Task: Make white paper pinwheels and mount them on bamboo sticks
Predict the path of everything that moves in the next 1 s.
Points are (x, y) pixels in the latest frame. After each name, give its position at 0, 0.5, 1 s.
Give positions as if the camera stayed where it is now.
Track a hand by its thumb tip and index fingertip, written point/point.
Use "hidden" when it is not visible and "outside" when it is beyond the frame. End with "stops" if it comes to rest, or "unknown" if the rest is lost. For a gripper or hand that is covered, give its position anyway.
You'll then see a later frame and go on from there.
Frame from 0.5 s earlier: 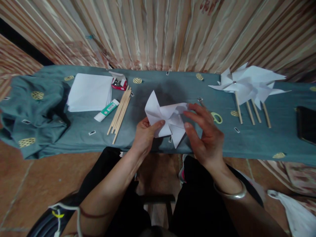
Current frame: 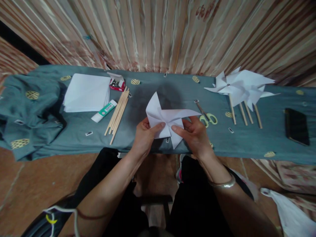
right hand: (171, 127)/(177, 112) (165, 124)/(177, 109) (167, 123)/(169, 120)

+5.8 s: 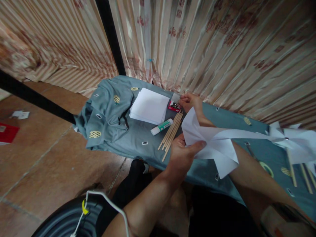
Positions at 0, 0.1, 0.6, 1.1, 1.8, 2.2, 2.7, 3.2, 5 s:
white paper pinwheel: (208, 141) (209, 141) (206, 137) (217, 136) (221, 132) (218, 130) (224, 134) (225, 135) (225, 138)
left hand: (212, 142)/(204, 133) (212, 143)/(205, 133) (210, 139)/(201, 132) (222, 138)/(213, 131) (224, 134)/(217, 128) (220, 132)/(215, 127) (223, 136)/(218, 132) (226, 137)/(221, 134) (228, 143)/(224, 136)
right hand: (179, 101)/(179, 99) (179, 101)/(179, 99) (210, 138)/(206, 134) (224, 150)/(216, 145) (223, 155)/(215, 153) (236, 147)/(234, 146) (230, 146)/(228, 146) (228, 141)/(227, 141) (227, 143)/(230, 140)

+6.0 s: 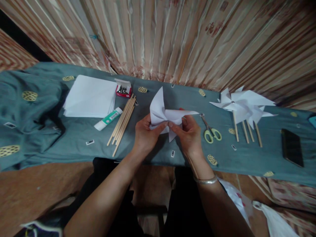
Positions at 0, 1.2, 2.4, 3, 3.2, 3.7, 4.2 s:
white paper pinwheel: (167, 119) (166, 125) (166, 120) (166, 122) (167, 122) (173, 124) (178, 125)
metal thumbtack: (168, 122) (164, 123) (166, 123) (166, 124) (167, 125) (174, 125) (178, 127)
left hand: (168, 122)/(165, 118) (170, 125)/(166, 123) (167, 122)/(165, 120) (168, 124)/(166, 123) (169, 126)/(166, 123) (158, 114)/(166, 122) (128, 120)/(130, 117)
right hand: (168, 123)/(177, 110) (168, 126)/(177, 112) (167, 124)/(174, 111) (167, 125)/(172, 113) (168, 125)/(173, 113) (173, 126)/(175, 121) (178, 127)/(179, 123)

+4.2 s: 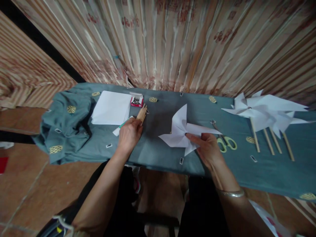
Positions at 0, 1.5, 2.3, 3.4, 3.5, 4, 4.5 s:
white paper pinwheel: (185, 132) (178, 155) (197, 159) (193, 158) stops
metal thumbtack: (186, 134) (174, 152) (192, 154) hidden hidden hidden hidden
bamboo stick: (136, 122) (165, 140) (185, 152) stops
left hand: (140, 127)/(142, 124) (173, 140)/(172, 142) (195, 154)/(190, 152) (192, 155)/(185, 155) (193, 155)/(185, 156) (193, 154)/(186, 156) (195, 156)/(187, 155)
right hand: (185, 134)/(187, 130) (187, 159)/(192, 137) (208, 166)/(214, 140) (204, 166)/(208, 141) (206, 163)/(212, 138) (211, 163)/(221, 138) (209, 164)/(223, 137)

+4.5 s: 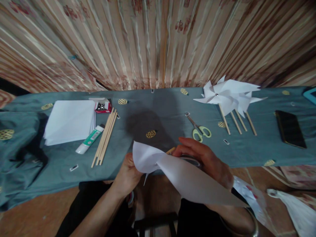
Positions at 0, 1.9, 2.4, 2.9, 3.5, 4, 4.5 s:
white paper pinwheel: (162, 165) (159, 162) (158, 164) (159, 164) (161, 157) (160, 146) (157, 153)
metal thumbtack: hidden hidden hidden hidden hidden (161, 146) (157, 153)
bamboo stick: (153, 163) (150, 164) (150, 165) (150, 165) (147, 173) (145, 178) (142, 188)
left hand: (161, 166)/(158, 162) (162, 162)/(160, 165) (164, 165)/(158, 162) (163, 164)/(158, 162) (157, 162)/(155, 171) (152, 164)/(149, 173) (149, 174)/(148, 182)
right hand: (178, 169)/(185, 138) (174, 165)/(178, 137) (177, 168)/(179, 137) (176, 168)/(178, 138) (171, 157)/(174, 139) (161, 146)/(163, 141) (157, 154)/(159, 144)

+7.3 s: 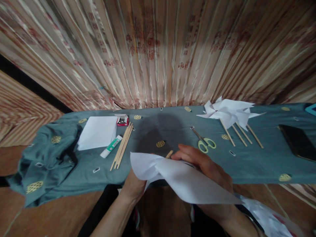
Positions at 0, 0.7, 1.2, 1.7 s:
white paper pinwheel: (160, 169) (167, 154) (167, 159) (161, 167)
metal thumbtack: hidden (167, 154) (167, 159) (161, 167)
bamboo stick: (154, 174) (153, 179) (156, 190) (155, 205)
left hand: (161, 166)/(158, 167) (162, 167)/(158, 176) (167, 174)/(163, 171) (163, 189)/(161, 189)
right hand: (175, 170)/(179, 145) (168, 156)/(170, 145) (167, 160)/(165, 152) (159, 169)/(159, 162)

